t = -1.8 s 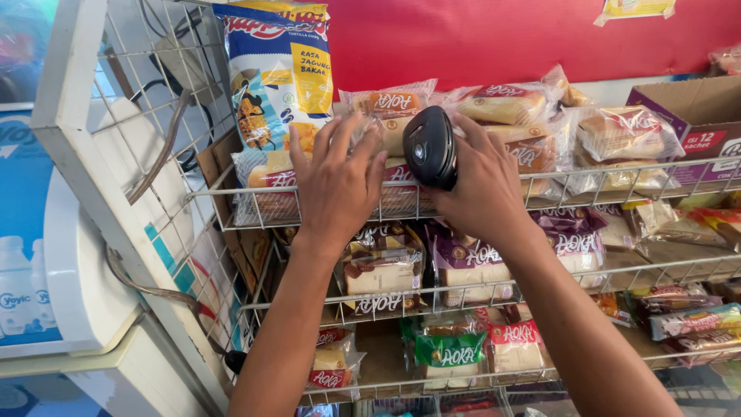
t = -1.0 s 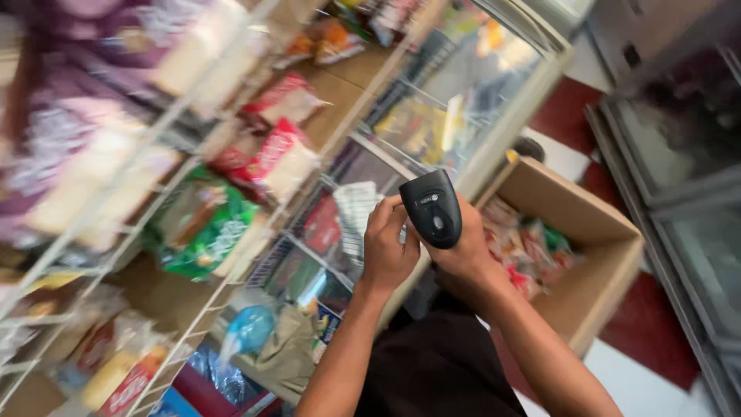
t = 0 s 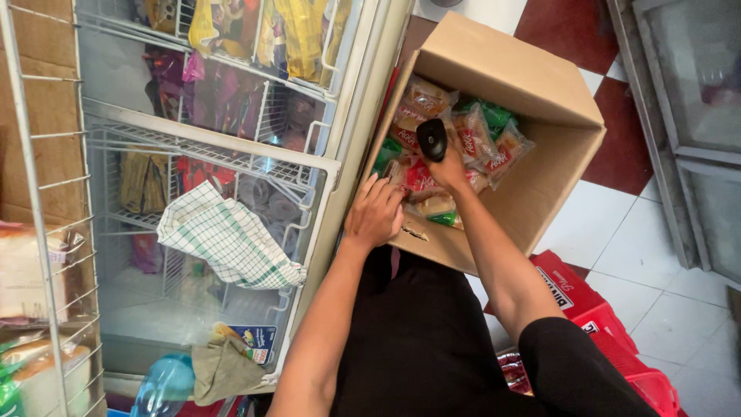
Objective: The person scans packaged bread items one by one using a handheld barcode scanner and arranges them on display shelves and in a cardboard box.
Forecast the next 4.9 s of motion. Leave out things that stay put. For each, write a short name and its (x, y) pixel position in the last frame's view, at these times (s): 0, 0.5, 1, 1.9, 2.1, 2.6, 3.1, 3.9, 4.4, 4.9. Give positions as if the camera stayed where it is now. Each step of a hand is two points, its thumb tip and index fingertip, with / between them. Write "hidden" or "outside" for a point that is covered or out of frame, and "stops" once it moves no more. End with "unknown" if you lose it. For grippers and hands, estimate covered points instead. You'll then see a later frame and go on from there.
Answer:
black handheld barcode scanner: (432, 139) (439, 150) (418, 195) (276, 277) (248, 301) (200, 373) (228, 372) (187, 354) outside hidden
red-label Aoka bread pack: hidden (409, 142) (389, 215) (228, 301) (207, 319) (189, 365) (195, 293) (174, 372) outside hidden
left hand: (400, 207)/(400, 194) (396, 210)/(398, 181) (401, 222)/(382, 178) (215, 313)/(209, 289) (203, 331)/(204, 308) (174, 358)/(206, 331) (180, 324)/(207, 302) outside outside unknown
right hand: (421, 149)/(425, 136) (430, 170)/(433, 167) (404, 220)/(400, 191) (260, 303)/(270, 288) (235, 320)/(241, 304) (195, 378)/(191, 373) (231, 400)/(244, 379) (174, 381)/(172, 343) outside unknown

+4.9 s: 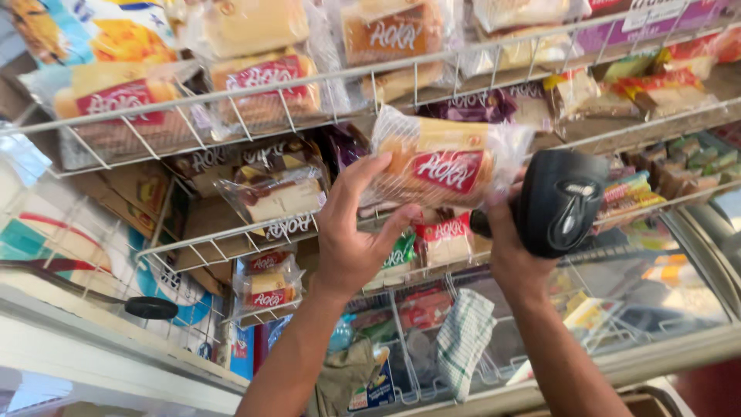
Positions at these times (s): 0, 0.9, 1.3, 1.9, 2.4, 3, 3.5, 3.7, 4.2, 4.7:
black handheld barcode scanner: (559, 202) outside outside (584, 337) outside outside outside outside outside (600, 416)
red-label Aoka bread pack: (443, 164) outside outside hidden hidden hidden hidden hidden hidden hidden
orange-label Aoka bread pack: hidden hidden hidden hidden hidden outside outside outside outside (548, 390)
left hand: (402, 202)/(369, 159) outside outside (555, 320)/(563, 307) outside outside outside outside outside (541, 388)/(533, 372)
right hand: (487, 200)/(511, 184) (441, 28)/outside (431, 30)/outside (553, 330)/(565, 319) outside outside outside outside outside (575, 413)/(580, 410)

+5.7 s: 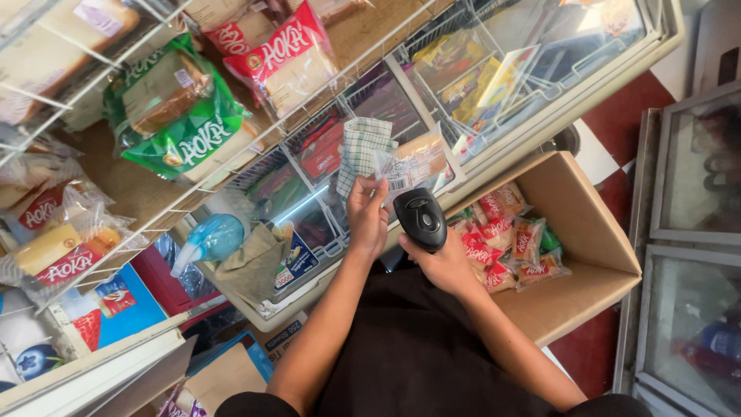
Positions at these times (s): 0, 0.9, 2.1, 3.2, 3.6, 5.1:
black handheld barcode scanner: (420, 218) (452, 143) hidden hidden (503, 201) (487, 235)
orange-label Aoka bread pack: (413, 163) (396, 154) hidden hidden hidden hidden
left hand: (384, 185)/(377, 190) (374, 216)/(352, 202) unknown
right hand: (401, 241)/(411, 244) (418, 184)/(418, 143) unknown

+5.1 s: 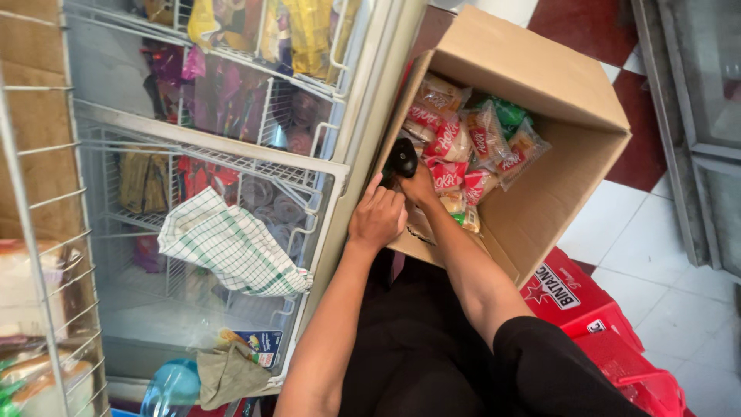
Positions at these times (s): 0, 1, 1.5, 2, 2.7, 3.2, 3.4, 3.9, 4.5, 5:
black handheld barcode scanner: (403, 158) (457, 176) (477, 158) (488, 198) (375, 266) (241, 344) (224, 384) (214, 408) outside outside
red-label Aoka bread pack: (486, 136) (455, 158) (439, 154) (421, 204) (220, 410) outside outside outside outside outside
left hand: (401, 204)/(396, 207) (402, 211)/(404, 191) (400, 212)/(398, 203) (393, 217)/(391, 198) (254, 322)/(256, 302) (185, 365)/(190, 364) (170, 374)/(174, 372) (167, 384)/(168, 376) outside outside
right hand: (396, 172)/(401, 160) (451, 196)/(456, 185) (455, 168)/(465, 164) (455, 206)/(470, 186) (340, 283)/(348, 246) (229, 358)/(235, 340) (218, 401)/(229, 385) outside outside/(167, 391) outside

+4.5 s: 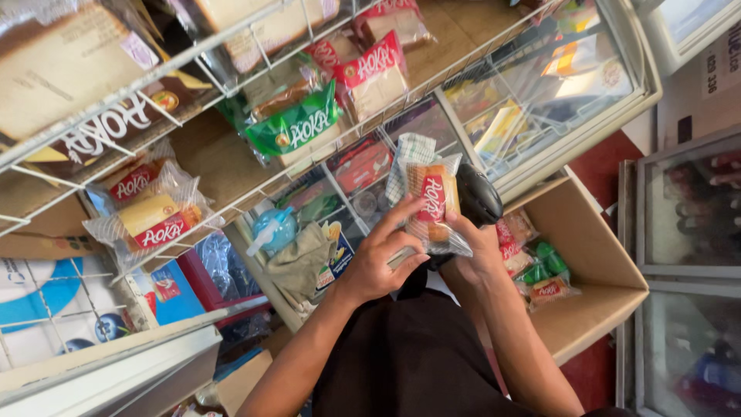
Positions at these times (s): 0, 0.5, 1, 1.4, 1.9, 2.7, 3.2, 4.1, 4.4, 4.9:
black handheld barcode scanner: (478, 197) (523, 150) outside hidden hidden (560, 170) (533, 284) (491, 243) (484, 254) (534, 260)
red-label Aoka bread pack: (432, 204) (453, 159) outside hidden hidden hidden hidden hidden hidden hidden
orange-label Aoka bread pack: (499, 235) (499, 235) (499, 235) (499, 235) (499, 235) (499, 235) (499, 235) (491, 247) (483, 262) (486, 279)
left hand: (425, 253)/(417, 244) (430, 154)/(409, 101) outside unknown
right hand: (450, 215)/(451, 188) (513, 166)/(484, 146) outside unknown

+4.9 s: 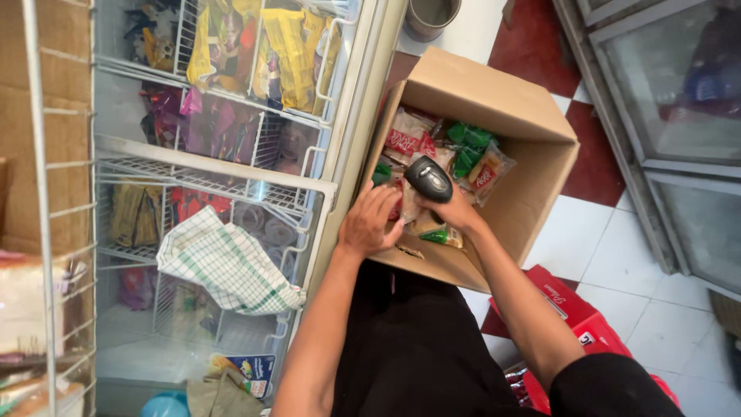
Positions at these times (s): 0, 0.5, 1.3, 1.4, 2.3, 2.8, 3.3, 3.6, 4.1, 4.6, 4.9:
black handheld barcode scanner: (428, 180) (396, 255) (257, 339) (249, 352) (247, 366) (272, 409) outside outside hidden hidden hidden
orange-label Aoka bread pack: (406, 199) (354, 271) (255, 382) (227, 381) (211, 383) (207, 387) outside outside outside hidden hidden
left hand: (399, 221)/(395, 193) (339, 264)/(344, 234) (249, 415)/(233, 375) outside/(214, 382) (218, 415)/(210, 380) (216, 411)/(207, 382) outside outside outside unknown
right hand: (417, 205)/(418, 185) (375, 282)/(371, 245) (247, 367)/(249, 347) (241, 380)/(240, 360) (240, 393)/(230, 371) outside outside outside outside unknown

